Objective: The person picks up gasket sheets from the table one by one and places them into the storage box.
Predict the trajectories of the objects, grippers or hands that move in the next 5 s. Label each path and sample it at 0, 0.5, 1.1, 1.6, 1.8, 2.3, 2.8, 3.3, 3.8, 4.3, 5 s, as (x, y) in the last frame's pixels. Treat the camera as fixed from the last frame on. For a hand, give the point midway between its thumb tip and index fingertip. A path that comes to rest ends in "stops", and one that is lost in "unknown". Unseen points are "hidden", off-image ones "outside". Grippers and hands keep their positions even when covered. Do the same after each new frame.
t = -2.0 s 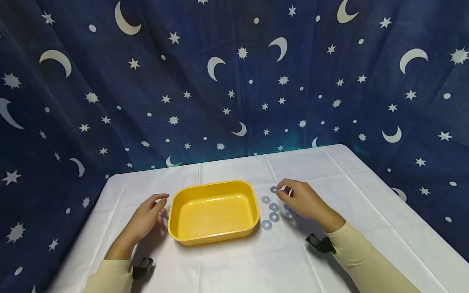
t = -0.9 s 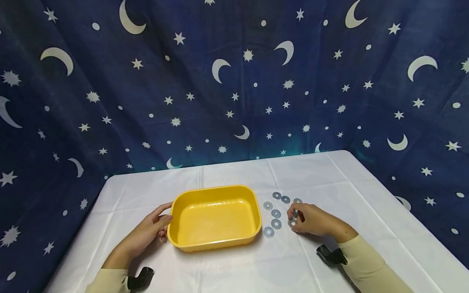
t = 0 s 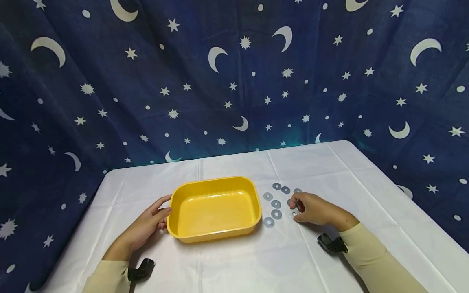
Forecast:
silver metal washer: (294, 212) (293, 212) (276, 200) (244, 195) (238, 196) (228, 196) (222, 199) (222, 205) (224, 207) (224, 207) (224, 212)
right hand: (295, 215) (294, 213) (278, 204) (246, 196) (240, 196) (228, 197) (222, 199) (221, 204) stops

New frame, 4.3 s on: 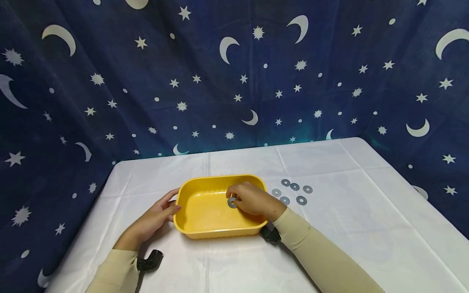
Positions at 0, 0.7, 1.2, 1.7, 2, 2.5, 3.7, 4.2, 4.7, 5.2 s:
right hand: (231, 202) (230, 202) (242, 192) (264, 207) (274, 211) (276, 218) (277, 226) (279, 224) (281, 221) (282, 220)

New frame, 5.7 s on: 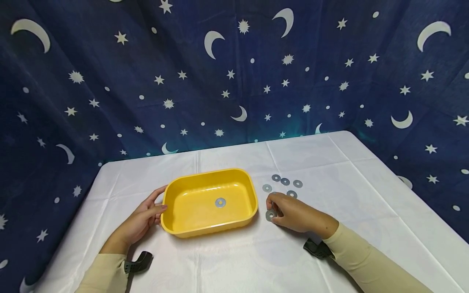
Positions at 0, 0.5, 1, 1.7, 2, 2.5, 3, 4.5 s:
silver metal washer: (271, 215) (271, 217) (269, 214) (254, 203) (242, 201) (223, 201) (223, 205) (227, 211)
right hand: (272, 217) (274, 215) (271, 213) (256, 201) (244, 199) (225, 198) (224, 203) (225, 207)

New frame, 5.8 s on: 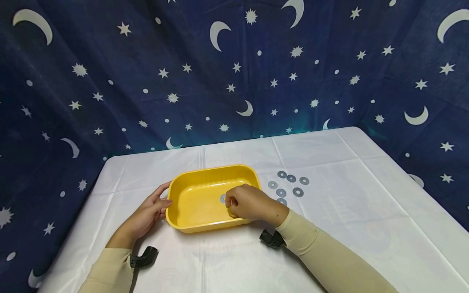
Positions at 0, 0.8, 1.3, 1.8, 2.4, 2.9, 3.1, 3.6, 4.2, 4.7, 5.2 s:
right hand: (233, 209) (233, 209) (233, 208) (231, 205) (234, 193) (259, 184) (263, 185) (264, 192) (265, 194) (264, 194) (263, 199)

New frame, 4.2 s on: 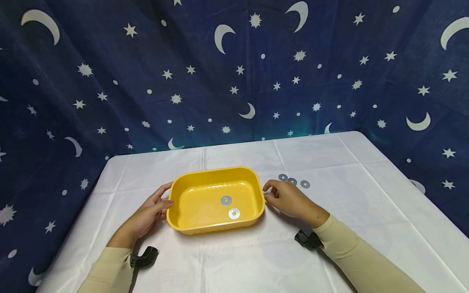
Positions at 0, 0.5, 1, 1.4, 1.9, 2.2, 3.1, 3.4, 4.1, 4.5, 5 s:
right hand: (266, 196) (265, 196) (264, 202) (263, 204) (263, 202) (262, 199) (267, 198) (268, 197) (275, 191) (275, 193) (271, 189)

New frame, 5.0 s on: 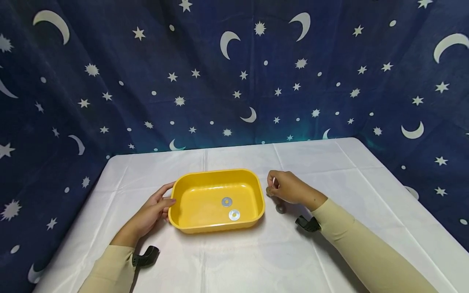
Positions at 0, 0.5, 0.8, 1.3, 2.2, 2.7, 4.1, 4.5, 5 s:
silver metal washer: (270, 191) (261, 182) (248, 187) (224, 200) (226, 209) stops
right hand: (272, 191) (261, 183) (248, 189) (226, 201) (226, 208) (224, 204) (293, 177) (300, 178) (301, 197)

